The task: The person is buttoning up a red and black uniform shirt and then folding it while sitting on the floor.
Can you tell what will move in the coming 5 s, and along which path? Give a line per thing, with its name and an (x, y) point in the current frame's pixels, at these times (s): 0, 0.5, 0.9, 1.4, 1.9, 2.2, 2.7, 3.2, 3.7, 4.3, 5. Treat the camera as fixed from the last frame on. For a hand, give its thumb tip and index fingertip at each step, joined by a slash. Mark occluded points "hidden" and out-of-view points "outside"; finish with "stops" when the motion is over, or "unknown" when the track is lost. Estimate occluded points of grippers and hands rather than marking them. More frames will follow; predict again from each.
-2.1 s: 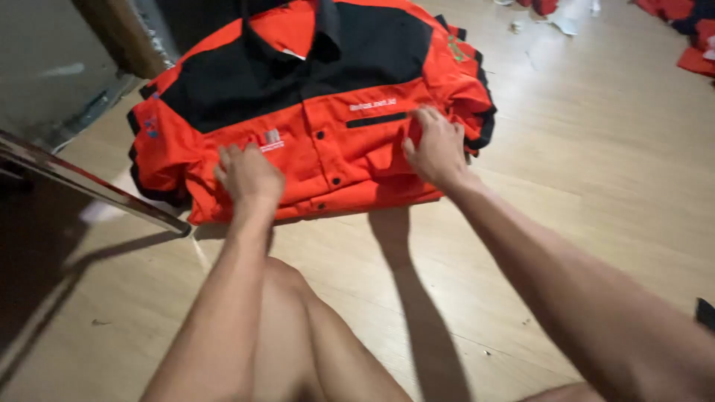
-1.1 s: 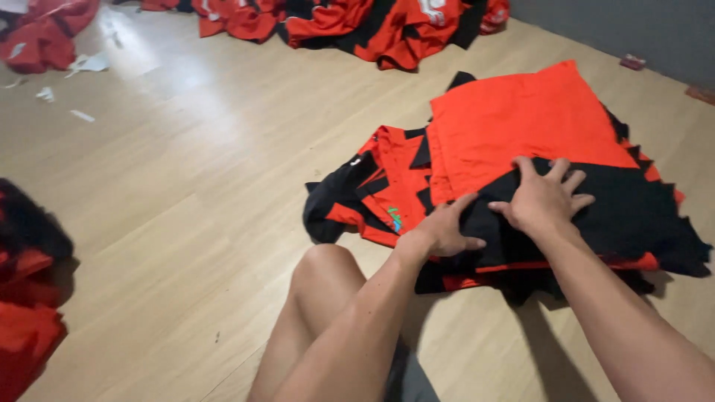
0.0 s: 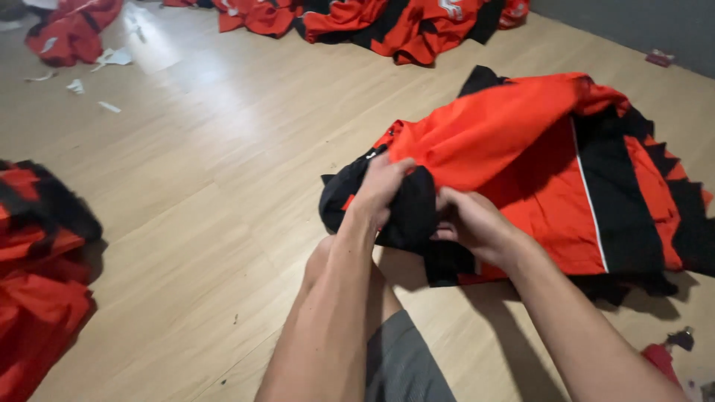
red and black uniform shirt: (475, 151) (290, 265) (171, 393) (171, 372) (176, 341) (155, 363) (170, 361) (135, 351) (145, 346) (201, 343) (157, 376)
left hand: (415, 164)/(416, 156) (226, 294)/(234, 293) (109, 355)/(89, 364) (118, 337)/(118, 345) (51, 340)/(43, 352) (129, 387)/(130, 396) (145, 354)/(139, 364) outside (27, 272)/(81, 268) (98, 355)/(80, 346) (105, 398)/(113, 380)
right hand: (432, 206)/(429, 208) (398, 152)/(364, 159) (187, 322)/(194, 316) (231, 275)/(251, 271) (213, 242)/(213, 224) (177, 326)/(184, 299) (176, 350)/(166, 363) (148, 276)/(144, 256) (158, 305)/(163, 255) (239, 224)/(252, 243) (207, 283)/(198, 258)

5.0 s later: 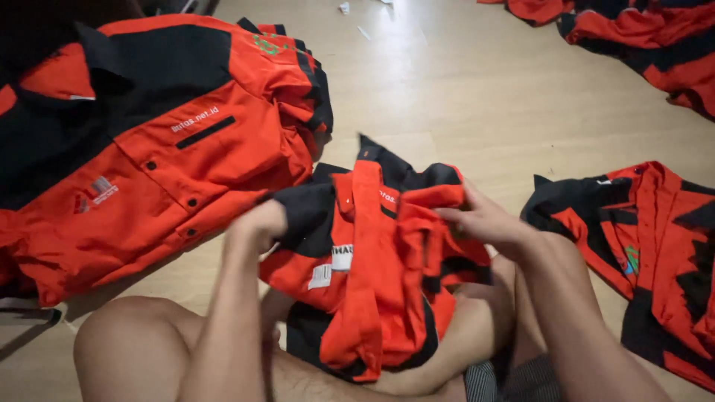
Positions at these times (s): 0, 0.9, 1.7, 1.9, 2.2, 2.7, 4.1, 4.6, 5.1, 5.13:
red and black uniform shirt: (374, 257) (378, 219) (369, 173) (372, 172) (365, 245) (381, 242) (391, 253) (352, 221) (369, 242) (368, 241)
left hand: (298, 249)/(301, 240) (336, 167)/(339, 158) (335, 230)/(335, 224) (320, 203)/(322, 203) (271, 203)/(282, 171) (353, 291)/(320, 280) (325, 210)/(309, 211) (253, 144)/(157, 101) (336, 295)/(308, 262) (336, 295)/(307, 261)
right hand: (436, 211)/(431, 187) (448, 201)/(468, 151) (381, 239)/(386, 237) (401, 223)/(398, 228) (477, 251)/(460, 240) (397, 226)/(469, 231) (460, 191)/(451, 207) (509, 152)/(561, 152) (396, 251)/(428, 269) (393, 257)/(427, 264)

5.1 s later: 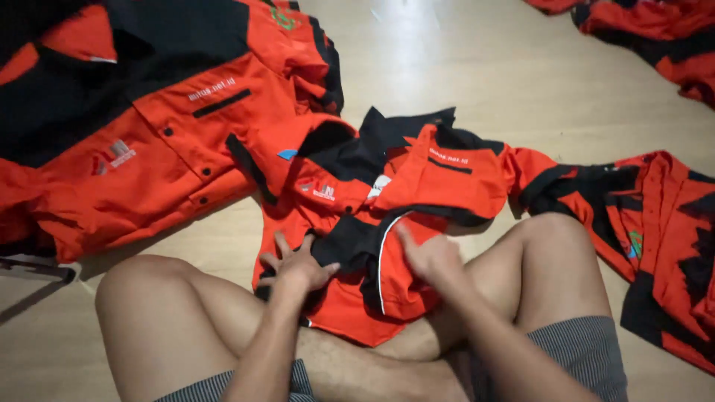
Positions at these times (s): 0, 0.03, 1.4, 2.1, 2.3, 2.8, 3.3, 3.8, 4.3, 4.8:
red and black uniform shirt: (374, 218) (373, 218) (387, 228) (401, 250) (399, 247) (392, 253) (402, 251) (403, 254) (403, 246) (403, 246)
left hand: (340, 267)/(314, 236) (341, 268)/(312, 235) (343, 205)/(316, 176) (347, 266)/(350, 248) (356, 275)/(353, 254) (306, 195)/(298, 215) (392, 275)/(401, 317) (410, 322)/(402, 309) (406, 309)/(404, 301) (401, 307)/(404, 309)
right hand: (400, 227)/(430, 248) (398, 234)/(430, 243) (400, 204)/(405, 172) (388, 259)/(387, 250) (372, 242)/(411, 249) (423, 233)/(424, 222) (406, 253)/(414, 253) (456, 257)/(442, 203) (419, 267)/(422, 264) (425, 264)/(420, 262)

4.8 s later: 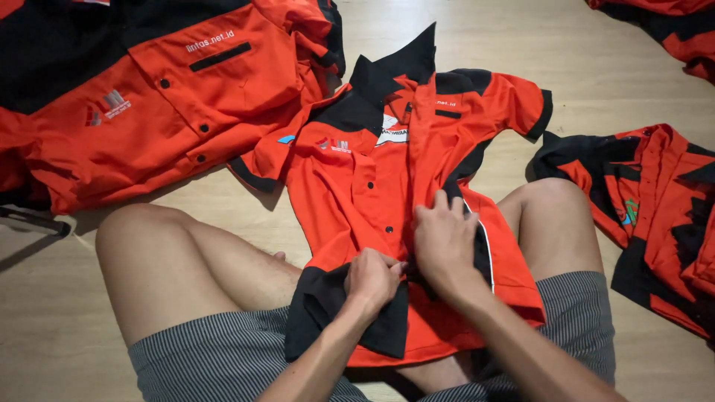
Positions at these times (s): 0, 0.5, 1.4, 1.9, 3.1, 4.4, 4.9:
left hand: (400, 267)/(403, 269) (374, 204)/(375, 200) (391, 202)/(395, 196) (393, 209)/(393, 204) (391, 227)/(390, 223) (390, 230)/(385, 222) (389, 234)/(389, 221)
right hand: (426, 223)/(421, 222) (399, 194)/(408, 192) (398, 193)/(402, 189) (406, 212)/(410, 207) (394, 218)/(393, 220) (395, 237)/(395, 231) (390, 231)/(395, 229)

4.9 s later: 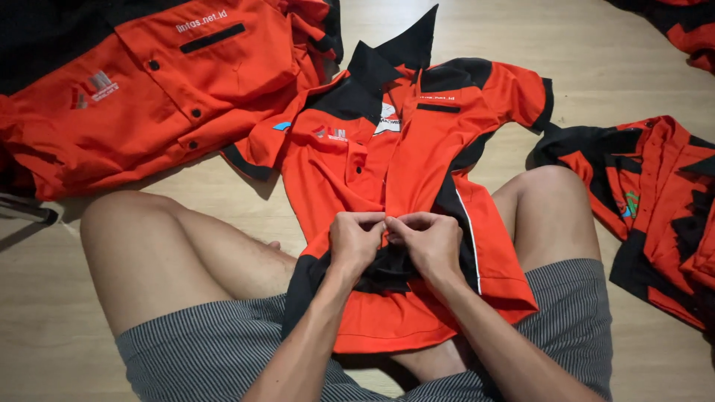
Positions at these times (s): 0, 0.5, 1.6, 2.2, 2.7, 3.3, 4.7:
left hand: (384, 226)/(384, 213) (386, 222)/(388, 213) (398, 221)/(398, 214) (386, 211)/(394, 209) (387, 210)/(381, 210) (392, 154)/(381, 151) (396, 177)/(395, 169)
right hand: (385, 223)/(390, 221) (398, 219)/(400, 229) (402, 222)/(399, 220) (412, 207)/(417, 205) (404, 204)/(412, 193) (396, 155)/(394, 146) (401, 185)/(412, 176)

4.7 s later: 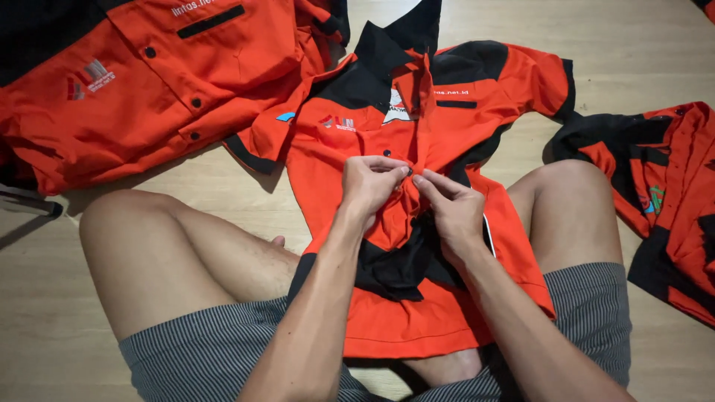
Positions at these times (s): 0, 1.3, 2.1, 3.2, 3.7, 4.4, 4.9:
left hand: (407, 170)/(405, 161) (403, 182)/(404, 175) (401, 191)/(391, 186) (393, 203)/(394, 198) (392, 196)/(392, 191) (309, 200)/(317, 183) (376, 196)/(373, 178)
right hand: (411, 179)/(424, 169) (403, 187)/(413, 176) (404, 202)/(409, 192) (404, 202)/(404, 199) (404, 197)/(402, 196) (434, 319)/(440, 263) (383, 188)/(406, 178)

